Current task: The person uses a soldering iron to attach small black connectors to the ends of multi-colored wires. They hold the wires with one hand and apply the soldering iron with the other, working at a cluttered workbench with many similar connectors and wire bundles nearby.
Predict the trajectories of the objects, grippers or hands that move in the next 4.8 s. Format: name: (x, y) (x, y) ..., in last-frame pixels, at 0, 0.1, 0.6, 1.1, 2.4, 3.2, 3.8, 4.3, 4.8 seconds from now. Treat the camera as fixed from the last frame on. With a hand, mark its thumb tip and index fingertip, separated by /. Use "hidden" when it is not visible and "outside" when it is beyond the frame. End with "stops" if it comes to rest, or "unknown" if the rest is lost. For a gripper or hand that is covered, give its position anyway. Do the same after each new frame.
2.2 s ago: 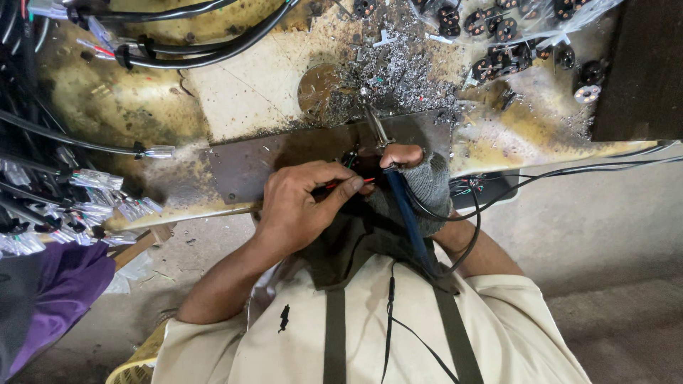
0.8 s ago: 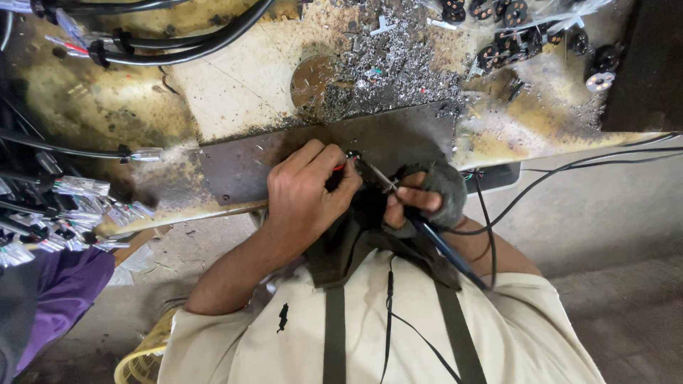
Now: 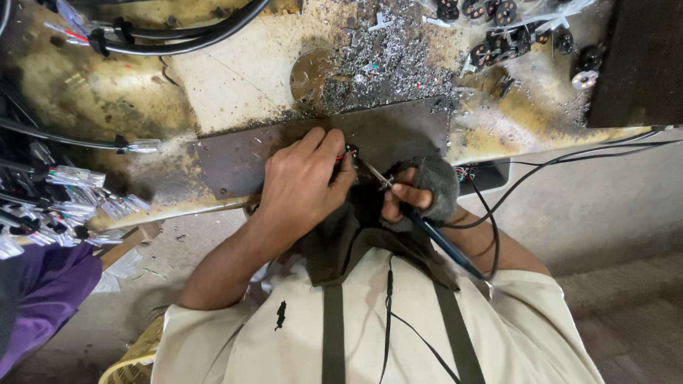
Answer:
blue-handled soldering iron: (420, 221) (423, 214) (420, 214) (480, 41) (446, 121) (417, 159) (405, 167) (439, 163) (428, 165)
black cable with colored wires: (337, 160) (337, 160) (337, 159) (337, 159) (339, 157) (302, 117) hidden hidden hidden
small black round connector: (351, 150) (351, 150) (351, 149) (351, 149) (353, 144) (326, 134) hidden hidden hidden
black cable with colored wires: hidden hidden hidden hidden hidden hidden hidden (365, 164) (339, 163)
small black round connector: hidden hidden hidden hidden hidden (370, 136) (355, 140) stops
left hand: (348, 159)/(334, 154) (347, 160)/(335, 155) (347, 157)/(335, 152) (349, 154)/(336, 150) (349, 153)/(339, 148) (269, 129)/(258, 114) (9, 125)/outside (360, 178)/(352, 184) (350, 156)/(342, 150)
right hand: (391, 189)/(400, 188) (391, 187)/(400, 186) (385, 183)/(391, 180) (446, 23)/(464, 5) (409, 126)/(424, 86) (361, 143)/(400, 117) (364, 144)/(394, 133) (380, 148)/(417, 126) (368, 152)/(387, 134)

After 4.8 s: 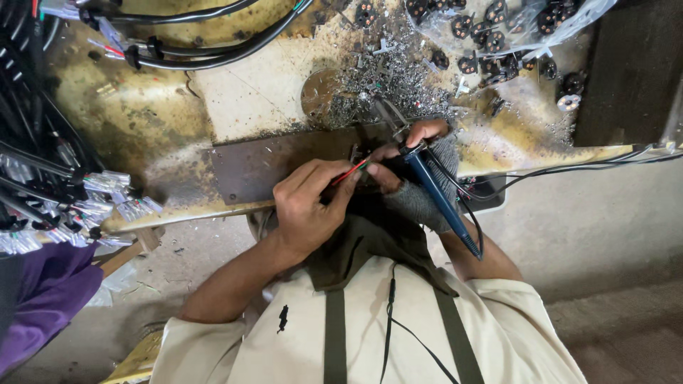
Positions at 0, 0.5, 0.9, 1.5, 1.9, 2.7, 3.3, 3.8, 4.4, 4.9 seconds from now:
blue-handled soldering iron: (427, 181) (421, 190) (416, 203) (428, 173) (418, 183) (432, 212) (424, 229) (423, 232) (430, 235) (444, 197)
black cable with colored wires: (341, 177) (334, 176) (339, 174) (346, 185) (318, 152) (332, 179) (342, 171) stops
small black round connector: (359, 156) (359, 156) (359, 156) (359, 156) (359, 158) (360, 167) (359, 168) (363, 167) stops
left hand: (352, 170)/(345, 164) (351, 172)/(348, 162) (356, 176)/(353, 166) (360, 184)/(355, 178) (330, 151)/(322, 148) (353, 175)/(345, 170) (358, 169)/(345, 169) (361, 171)/(348, 170) stops
right hand: (369, 169)/(388, 152) (371, 176)/(380, 167) (391, 174)/(377, 171) (375, 173)/(409, 133) (370, 174)/(404, 146) (394, 183)/(414, 165) (397, 195)/(410, 192) (401, 198)/(411, 193) (400, 207)/(411, 206) (399, 183)/(416, 164)

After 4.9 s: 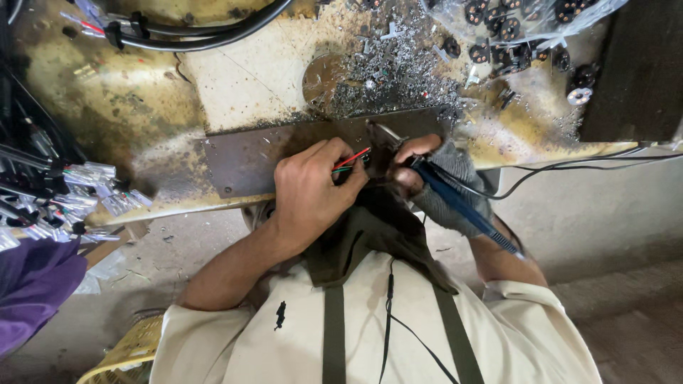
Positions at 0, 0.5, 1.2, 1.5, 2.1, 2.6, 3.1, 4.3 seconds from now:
blue-handled soldering iron: (443, 189) (414, 178) (408, 185) (408, 186) (390, 194) (393, 192) (429, 218) (418, 231)
black cable with colored wires: (344, 163) (339, 161) (305, 151) (292, 137) (340, 173) (336, 170) (329, 170) (332, 166)
small black round connector: (364, 158) (359, 154) (335, 149) (324, 146) (343, 158) (345, 162) (348, 161) (352, 155)
left hand: (361, 164)/(346, 162) (356, 161)/(341, 156) (321, 138)/(314, 146) (312, 126)/(300, 136) (342, 173)/(337, 169) (337, 175)/(330, 169) (345, 169)/(329, 170) (349, 163)/(332, 166)
right hand: (398, 174)/(416, 155) (360, 156)/(388, 141) (358, 160)/(365, 155) (359, 164)/(381, 154) (369, 160)/(363, 161) (357, 174)/(370, 173) (384, 188)/(401, 179) (385, 196)/(395, 193)

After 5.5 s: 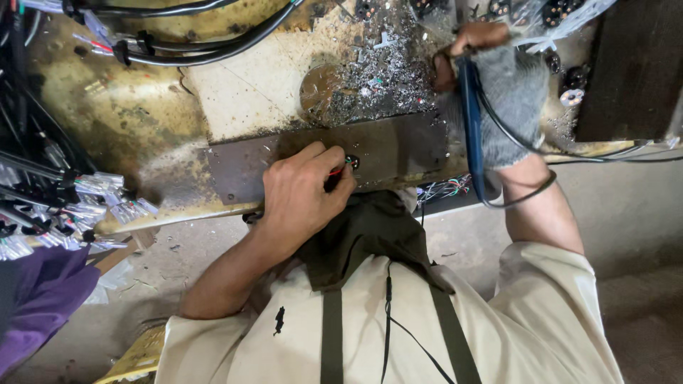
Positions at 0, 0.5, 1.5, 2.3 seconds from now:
blue-handled soldering iron: (471, 105) (431, 172) (435, 180) (430, 181)
small black round connector: hidden (396, 137) (387, 143) (379, 146)
left hand: (348, 168)/(334, 169) (347, 167)/(332, 169) (346, 167)/(333, 160) (278, 72)/outside
right hand: (430, 82)/(452, 60) (407, 149)/(405, 129) (386, 156)/(430, 130) (383, 153)/(423, 134)

